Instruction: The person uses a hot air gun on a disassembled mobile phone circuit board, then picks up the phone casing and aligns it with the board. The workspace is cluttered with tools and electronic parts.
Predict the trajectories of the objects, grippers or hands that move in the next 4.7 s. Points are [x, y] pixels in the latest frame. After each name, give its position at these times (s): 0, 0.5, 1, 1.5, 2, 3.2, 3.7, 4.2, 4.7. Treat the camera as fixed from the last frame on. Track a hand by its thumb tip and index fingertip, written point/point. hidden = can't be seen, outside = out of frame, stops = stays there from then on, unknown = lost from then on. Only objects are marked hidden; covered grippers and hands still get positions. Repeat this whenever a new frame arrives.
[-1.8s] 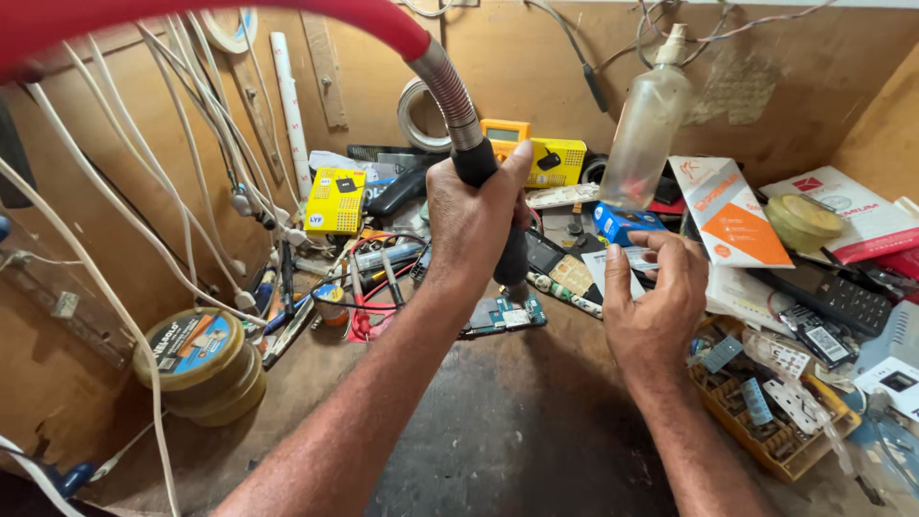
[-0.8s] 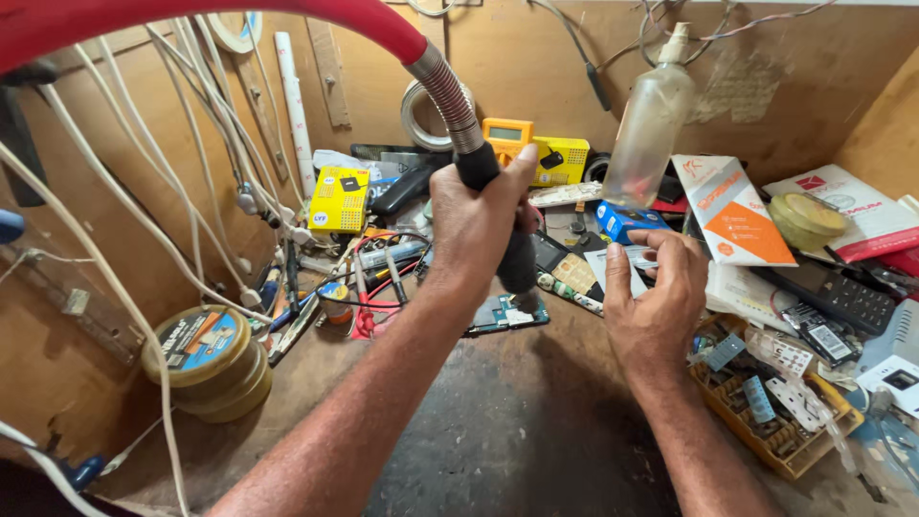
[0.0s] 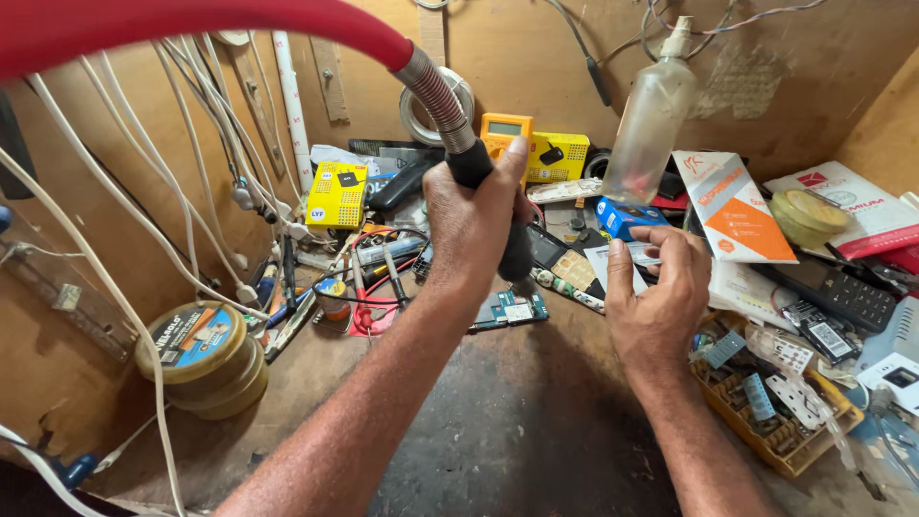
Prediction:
black hot air gun with red hose: [470, 165] [477, 164] [479, 162] [474, 162] [477, 161] [465, 163] [457, 166] [451, 162] [446, 164]
left hand: [520, 143]/[524, 182] [528, 140]/[526, 181] [530, 137]/[528, 184] [526, 131]/[526, 178] [530, 134]/[530, 174] [513, 138]/[511, 181] [502, 138]/[504, 180] [500, 133]/[502, 177] [491, 136]/[491, 176]

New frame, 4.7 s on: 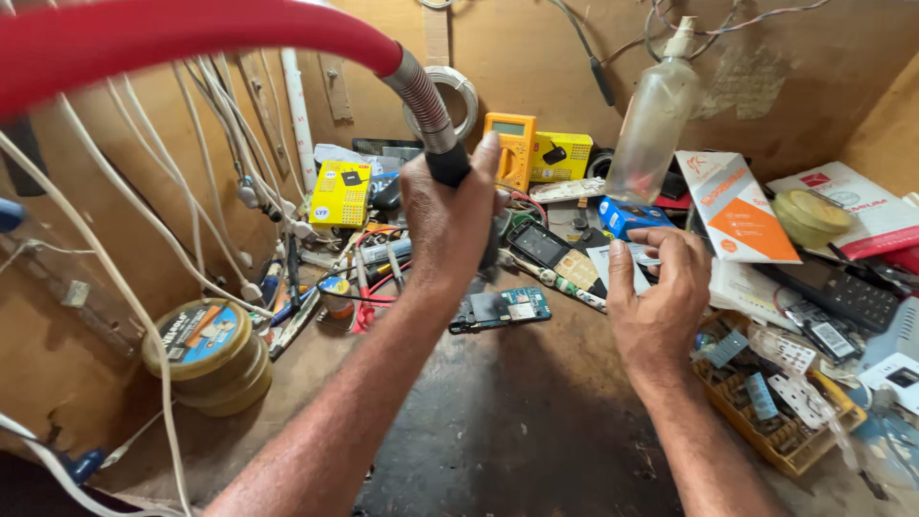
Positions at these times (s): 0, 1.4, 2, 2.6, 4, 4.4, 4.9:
black hot air gun with red hose: [448, 164] [481, 165] [479, 161] [488, 165] [478, 167] stops
left hand: [493, 136]/[493, 175] [527, 152]/[521, 186] [529, 147]/[528, 175] [539, 138]/[534, 180] [530, 141]/[528, 185] stops

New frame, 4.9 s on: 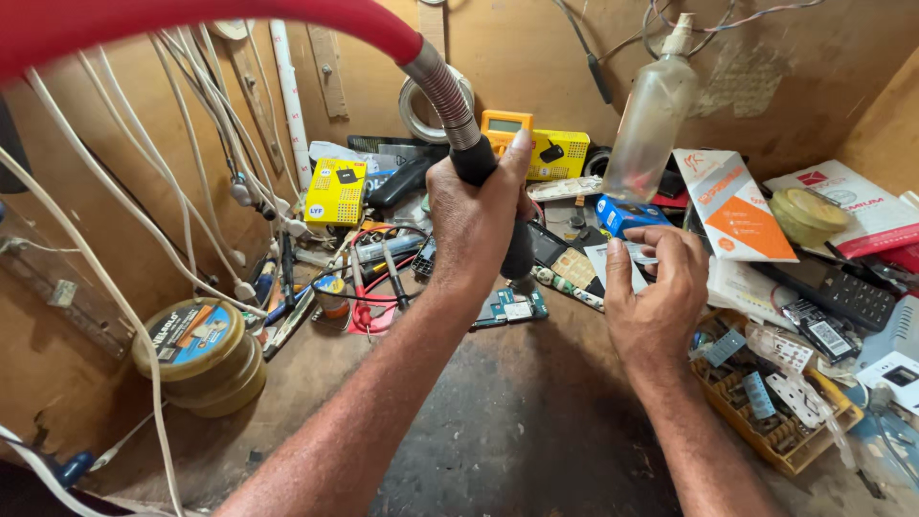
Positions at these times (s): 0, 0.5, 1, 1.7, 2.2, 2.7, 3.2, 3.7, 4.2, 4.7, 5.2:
black hot air gun with red hose: [474, 162] [471, 159] [467, 158] [455, 156] [458, 161] [465, 166] [467, 171] [474, 166] [473, 158] stops
left hand: [528, 134]/[525, 181] [525, 133]/[525, 179] [517, 134]/[520, 175] [505, 129]/[503, 177] [507, 136]/[508, 181] [516, 139]/[519, 185] [520, 147]/[521, 187] [526, 141]/[526, 185] [525, 134]/[523, 177] [524, 135]/[521, 183] [524, 133]/[520, 168]

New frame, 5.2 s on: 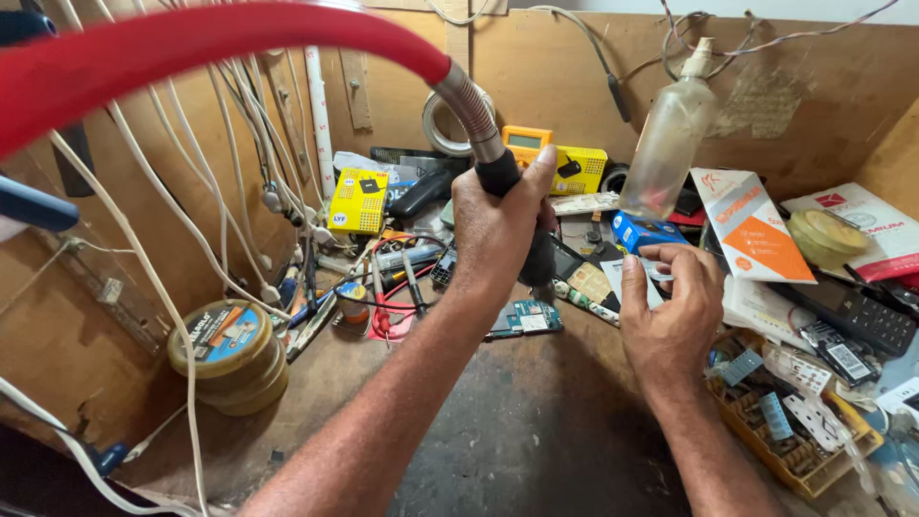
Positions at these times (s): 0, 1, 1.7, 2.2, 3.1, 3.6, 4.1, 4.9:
left hand: [551, 152]/[545, 186] [556, 151]/[550, 187] [561, 152]/[554, 192] [549, 149]/[545, 190] [535, 148]/[529, 192] [545, 149]/[539, 191] [533, 150]/[527, 192] [536, 154]/[535, 199]

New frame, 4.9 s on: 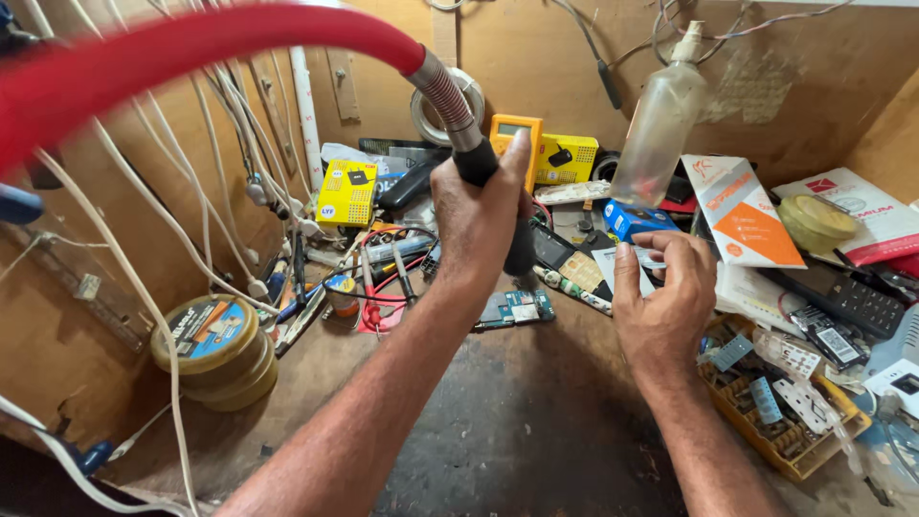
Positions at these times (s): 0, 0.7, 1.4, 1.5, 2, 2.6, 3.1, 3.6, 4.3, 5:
black hot air gun with red hose: [475, 162] [484, 163] [484, 154] [486, 153] [492, 159] [478, 159] [481, 156] [467, 160] [495, 164] [497, 160]
left hand: [522, 139]/[521, 186] [534, 138]/[537, 170] [534, 130]/[537, 165] [539, 127]/[536, 176] [545, 139]/[540, 180] [526, 128]/[526, 172] [530, 124]/[527, 174] [513, 130]/[512, 163] [544, 133]/[542, 185] [547, 136]/[544, 178]

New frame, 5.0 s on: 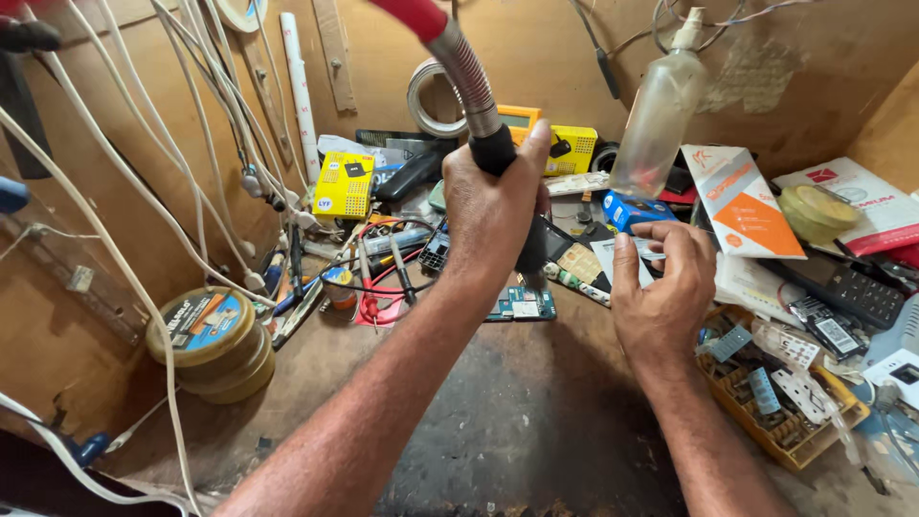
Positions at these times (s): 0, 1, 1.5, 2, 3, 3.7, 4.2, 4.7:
black hot air gun with red hose: [492, 151] [493, 151] [508, 150] [488, 141] [484, 152] [486, 152] [483, 149] [471, 154]
left hand: [544, 126]/[541, 169] [547, 122]/[540, 173] [564, 124]/[554, 164] [540, 113]/[535, 167] [534, 125]/[531, 169] [536, 119]/[535, 171] [535, 114]/[537, 154] [520, 124]/[521, 166]

